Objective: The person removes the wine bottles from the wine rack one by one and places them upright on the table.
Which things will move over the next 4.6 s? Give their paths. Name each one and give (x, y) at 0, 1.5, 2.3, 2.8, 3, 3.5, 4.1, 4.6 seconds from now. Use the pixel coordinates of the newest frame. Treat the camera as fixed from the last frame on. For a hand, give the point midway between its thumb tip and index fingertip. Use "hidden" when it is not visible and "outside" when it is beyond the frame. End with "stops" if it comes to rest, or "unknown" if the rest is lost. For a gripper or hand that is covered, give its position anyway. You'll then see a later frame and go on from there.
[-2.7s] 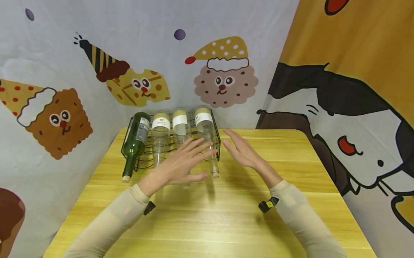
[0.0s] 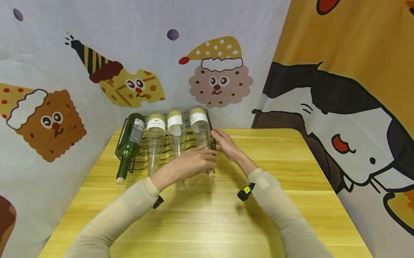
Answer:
clear corked wine bottle: (202, 133) (203, 129) (201, 123) (198, 121) (196, 120) (195, 120) (192, 121) (194, 136)
left hand: (213, 169) (213, 151) (206, 132) (201, 123) (197, 119) (193, 116) (184, 113) (187, 121)

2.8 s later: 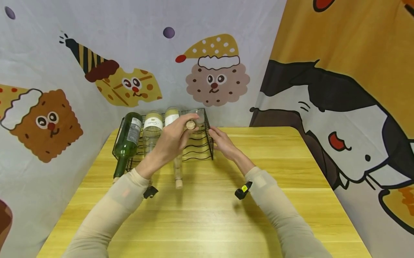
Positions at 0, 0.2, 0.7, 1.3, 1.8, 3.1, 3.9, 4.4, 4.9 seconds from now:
clear corked wine bottle: (195, 120) (193, 119) (192, 119) (187, 121) (190, 136) (209, 177) (212, 177) stops
left hand: (197, 122) (194, 118) (190, 115) (180, 112) (182, 120) (214, 153) (219, 153) (220, 152) (217, 149)

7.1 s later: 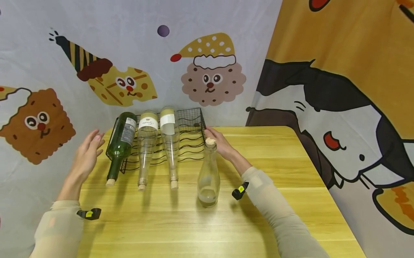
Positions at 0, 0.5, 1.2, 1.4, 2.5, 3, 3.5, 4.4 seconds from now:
left hand: (97, 132) (104, 138) (113, 142) (113, 142) (112, 144) stops

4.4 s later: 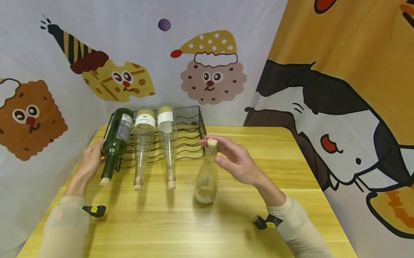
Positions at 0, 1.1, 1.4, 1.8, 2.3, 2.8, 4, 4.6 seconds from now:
clear corked wine bottle: (207, 178) (207, 177) (207, 177) (207, 176) (215, 168) (227, 155) (261, 132) (273, 126)
right hand: (209, 148) (207, 154) (207, 153) (208, 152) (217, 142) (234, 125) (275, 98) (291, 92)

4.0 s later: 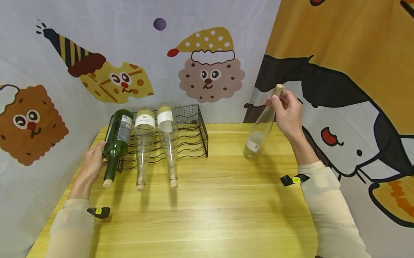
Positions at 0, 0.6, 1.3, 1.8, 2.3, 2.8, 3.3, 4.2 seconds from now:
clear corked wine bottle: (261, 128) (273, 122) (279, 121) stops
right hand: (274, 94) (289, 87) (296, 86) (297, 87) (296, 87) (298, 85) (303, 85) (309, 86)

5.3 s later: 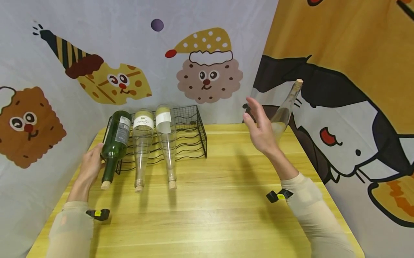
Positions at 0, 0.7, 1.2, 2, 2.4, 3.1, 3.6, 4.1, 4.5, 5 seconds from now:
left hand: (107, 145) (106, 146) (106, 145) (107, 145) (106, 144) (107, 145) (108, 144) (98, 136) (101, 130) (129, 135)
right hand: (247, 106) (226, 114) (216, 121) (205, 125) stops

